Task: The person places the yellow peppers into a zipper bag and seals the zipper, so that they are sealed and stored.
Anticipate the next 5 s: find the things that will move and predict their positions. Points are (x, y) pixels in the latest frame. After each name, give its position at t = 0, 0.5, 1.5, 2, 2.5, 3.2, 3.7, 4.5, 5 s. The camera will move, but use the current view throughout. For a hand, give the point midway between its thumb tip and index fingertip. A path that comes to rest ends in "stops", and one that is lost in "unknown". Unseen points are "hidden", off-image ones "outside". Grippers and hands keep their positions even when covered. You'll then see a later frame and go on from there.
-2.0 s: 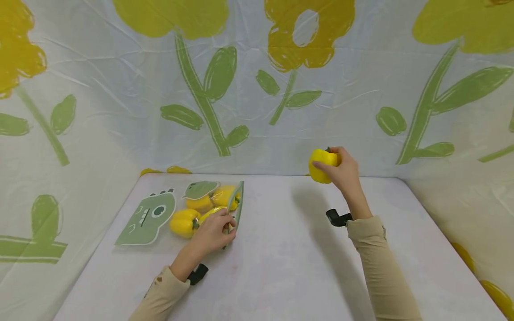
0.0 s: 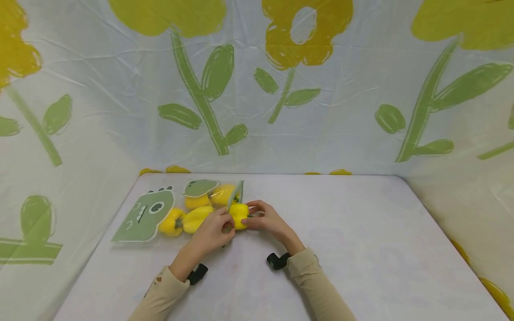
yellow bell pepper: (238, 215) (232, 214) (216, 215) (214, 217) (214, 217) (214, 217) (214, 217) (216, 207) (216, 208)
right hand: (245, 214) (243, 218) (239, 220) (237, 222) (233, 239) (229, 235) (232, 230) (239, 204) (238, 210)

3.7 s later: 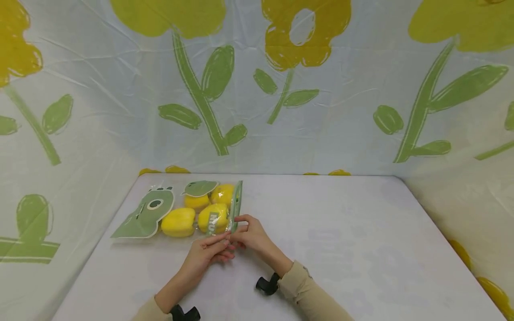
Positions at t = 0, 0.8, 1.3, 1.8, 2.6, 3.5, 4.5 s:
yellow bell pepper: (213, 218) (215, 206) (216, 207) (215, 212) (213, 213) (211, 210) (216, 214)
left hand: (230, 239) (234, 239) (226, 231) (227, 230) (230, 235) (228, 233) (144, 204)
right hand: (231, 229) (238, 204) (237, 210) (235, 218) (235, 206) (238, 177) (241, 205)

